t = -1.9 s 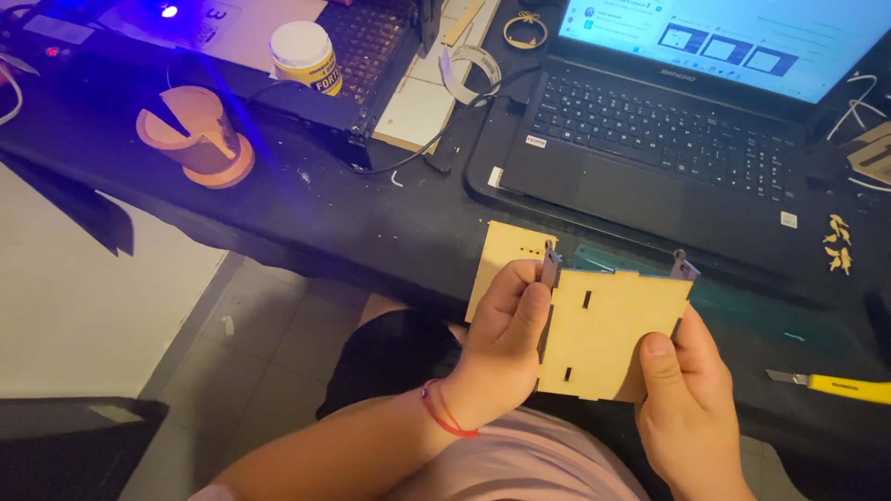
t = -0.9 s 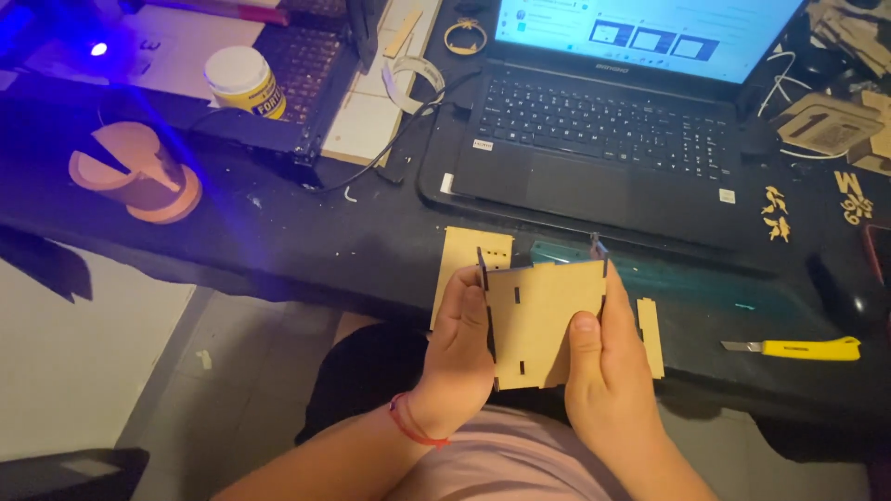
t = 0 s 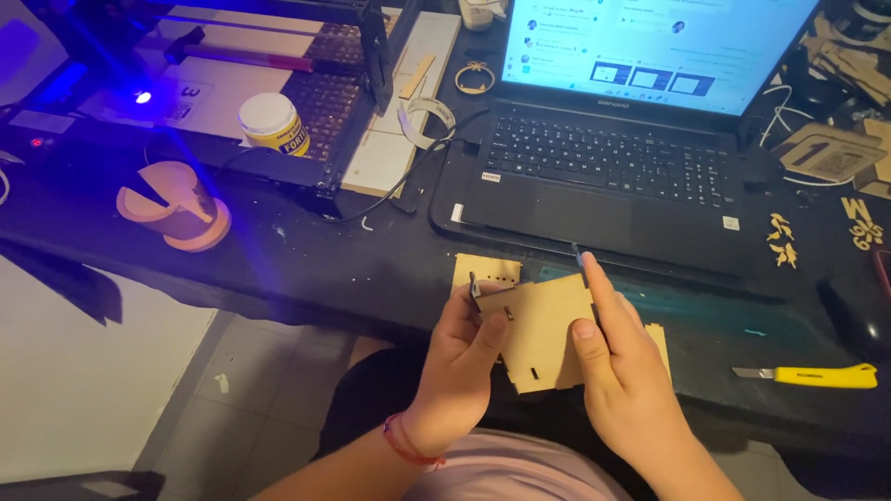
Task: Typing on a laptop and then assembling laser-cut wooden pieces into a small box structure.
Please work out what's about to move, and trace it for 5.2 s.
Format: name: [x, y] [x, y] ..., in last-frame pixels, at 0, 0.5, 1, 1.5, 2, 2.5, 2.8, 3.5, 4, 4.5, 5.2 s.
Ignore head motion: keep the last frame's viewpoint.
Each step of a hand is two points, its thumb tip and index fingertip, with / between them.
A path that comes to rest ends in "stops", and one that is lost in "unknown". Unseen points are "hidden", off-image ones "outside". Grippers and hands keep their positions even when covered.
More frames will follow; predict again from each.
partly assembled wooden box: [540, 331] [551, 324] [547, 330] [541, 329] [541, 324] [547, 309] [515, 283] [364, 279] [367, 271] [375, 253] [370, 256]
left hand: [500, 315]/[505, 296] [509, 304]/[514, 284] [503, 293]/[516, 298] [499, 282]/[521, 283] [502, 281]/[522, 268] [499, 284]/[484, 267] [494, 378]/[448, 246] [360, 354]/[289, 245] [349, 328]/[331, 234] [340, 291]/[334, 288] [352, 319]/[349, 219]
right hand: [583, 322]/[591, 260] [594, 319]/[588, 275] [591, 326]/[586, 283] [603, 323]/[584, 289] [603, 321]/[579, 285] [581, 327]/[594, 277] [572, 327]/[579, 303] [381, 318]/[360, 307] [368, 310]/[372, 306] [378, 295]/[389, 296] [414, 320]/[389, 206]

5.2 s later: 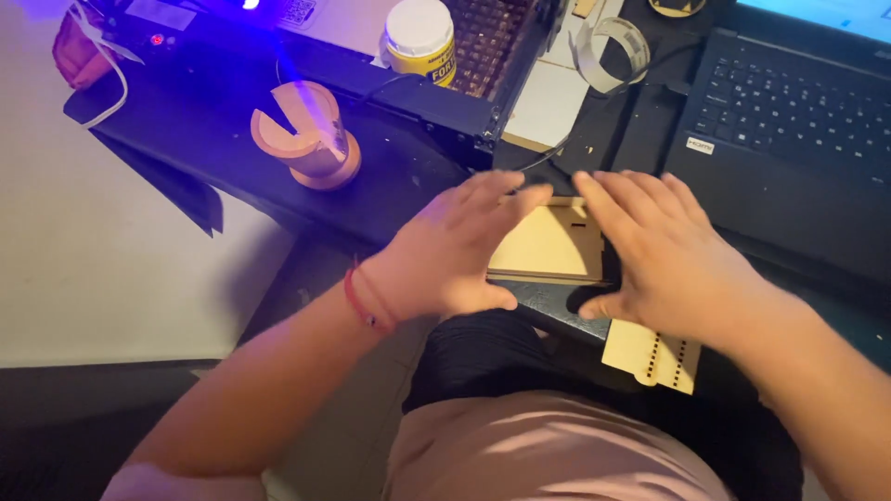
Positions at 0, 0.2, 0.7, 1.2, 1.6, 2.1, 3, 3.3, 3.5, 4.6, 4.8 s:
partly assembled wooden box: [546, 241] [548, 242] [545, 243] [545, 240] [548, 240] [547, 239] [599, 289] [600, 292] [599, 292] [594, 275] [597, 274]
left hand: [509, 311]/[538, 195] [507, 308]/[546, 171] [499, 287]/[535, 179] [529, 203]/[539, 196] [527, 198]/[530, 207] [529, 195]/[532, 208] [558, 271]/[546, 264] [570, 273]/[550, 268] [563, 269]/[540, 276] [557, 255]/[546, 253] [555, 253]/[546, 255]
right hand: [581, 324]/[581, 180] [579, 313]/[556, 170] [583, 299]/[547, 171] [559, 292]/[551, 244] [557, 293]/[555, 289] [559, 289]/[558, 288] [692, 328]/[662, 284] [656, 310]/[648, 312] [646, 292]/[658, 324] [634, 269]/[660, 302] [634, 264]/[666, 303]

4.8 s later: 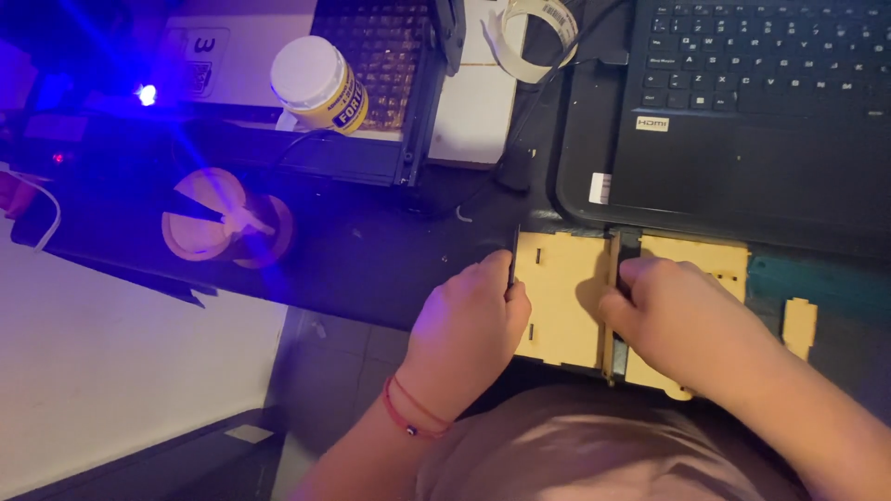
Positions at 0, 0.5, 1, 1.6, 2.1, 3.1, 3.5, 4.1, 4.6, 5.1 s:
partly assembled wooden box: [562, 301] [564, 303] [572, 308] [572, 308] [572, 308] [519, 308] [496, 310] [491, 322] [484, 309] [486, 306]
narrow notched wooden strip: [798, 330] [798, 330] [798, 330] [830, 373] [852, 394] [781, 385] [741, 365] [572, 303] [551, 290] [548, 290]
left hand: [509, 291]/[500, 297] [522, 308]/[501, 267] [608, 367]/[602, 323] [536, 355]/[510, 308] [558, 366]/[514, 284] [501, 345]/[500, 378] [460, 338]/[460, 380] [455, 393]/[401, 303] [477, 374]/[465, 345] [473, 364]/[468, 339]
right hand: [596, 289]/[640, 327] [890, 389]/[889, 402] [815, 462]/[848, 412] [870, 416]/[868, 375] [858, 427]/[855, 355] [791, 396]/[785, 379] [739, 360]/[760, 378] [566, 297]/[586, 309] [539, 281]/[561, 296] [542, 284]/[578, 315]

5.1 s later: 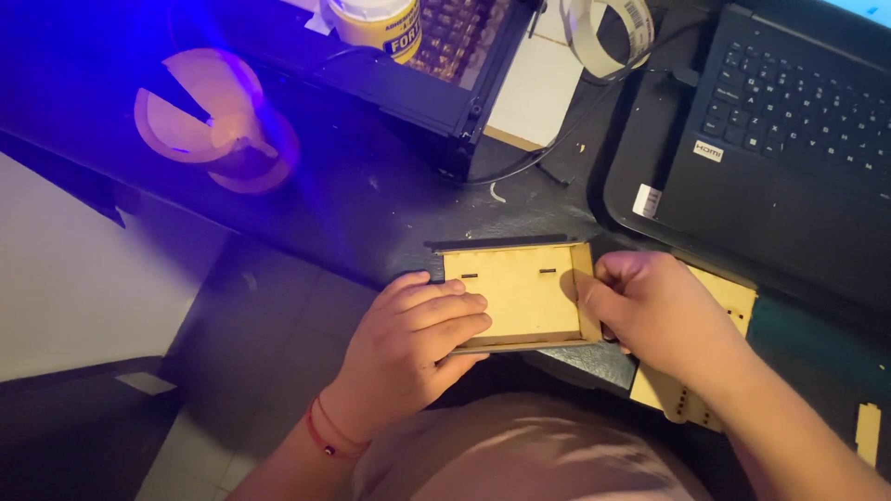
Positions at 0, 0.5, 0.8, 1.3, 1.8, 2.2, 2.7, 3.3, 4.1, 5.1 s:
partly assembled wooden box: [515, 295] [509, 293] [507, 292] [530, 313] [535, 316] [533, 312] [535, 312] [534, 324] outside outside
narrow notched wooden strip: [586, 292] [580, 290] [577, 288] [578, 290] [577, 285] [575, 285] [576, 303] [599, 322] [678, 498] outside
left hand: [485, 354]/[488, 326] [479, 349]/[486, 324] [512, 377]/[490, 316] [537, 262]/[541, 261] [529, 256]/[535, 266] [528, 259]/[535, 264] [567, 265]/[555, 256] [529, 361]/[533, 372] outside/[664, 457] outside/[712, 492]
right hand: [576, 285]/[614, 324] [576, 284]/[604, 332] [567, 285]/[613, 324] [577, 299]/[600, 307] [576, 296]/[600, 308] [573, 293]/[595, 305] [588, 286]/[590, 314] [629, 360]/[598, 331] outside/[724, 433] outside/[773, 496]

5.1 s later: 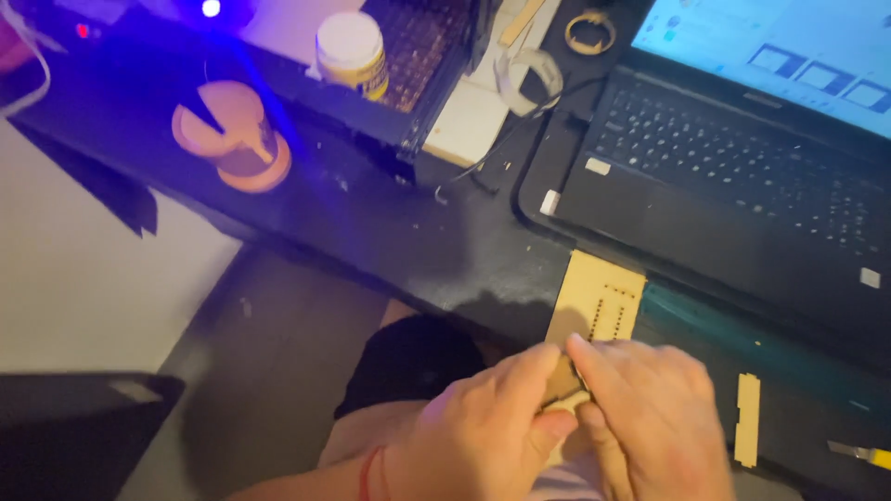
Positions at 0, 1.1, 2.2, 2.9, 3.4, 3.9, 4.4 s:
partly assembled wooden box: [564, 390] outside outside outside [650, 489] outside outside
narrow notched wooden strip: [561, 379] [636, 491] [652, 470] [644, 447] [637, 429] [610, 457] outside
left hand: [558, 433]/[557, 374] [578, 472]/[606, 492] [596, 452]/[627, 453] outside/[672, 467] [645, 469]/[647, 379] [544, 442]/[578, 449] [591, 500]/outside
right hand: [590, 419]/[576, 352] outside/[645, 488] [681, 494]/[667, 472] outside [665, 472]/[657, 434] outside/[631, 460] outside/[615, 430]

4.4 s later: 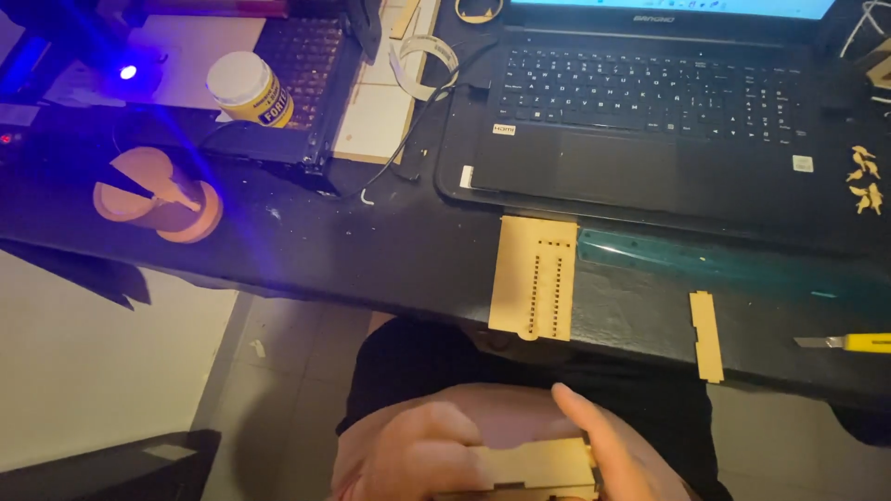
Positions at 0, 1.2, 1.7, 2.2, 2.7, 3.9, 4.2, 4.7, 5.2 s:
partly assembled wooden box: [526, 480] [539, 465] [592, 476] [591, 440] [539, 396] [443, 259] [429, 260] [423, 268] [423, 268]
narrow notched wooden strip: [532, 463] [565, 432] [596, 422] [588, 394] [539, 367] [333, 307] [341, 318] [411, 359] [477, 405]
left hand: [464, 458]/[472, 487] [513, 476]/[536, 431] outside/[582, 448] [617, 473]/[554, 453] [553, 467]/[519, 418] [325, 278]/[354, 255] [322, 308]/[345, 226] [368, 340]/[404, 240] [436, 340]/[393, 413]
right hand: [543, 497]/[565, 386] [639, 458]/[580, 398] [678, 497]/[614, 405] [662, 473]/[625, 434] [596, 400]/[580, 406] [421, 329]/[456, 306] [435, 318]/[460, 306] [442, 314]/[442, 325] [481, 333]/[463, 395]

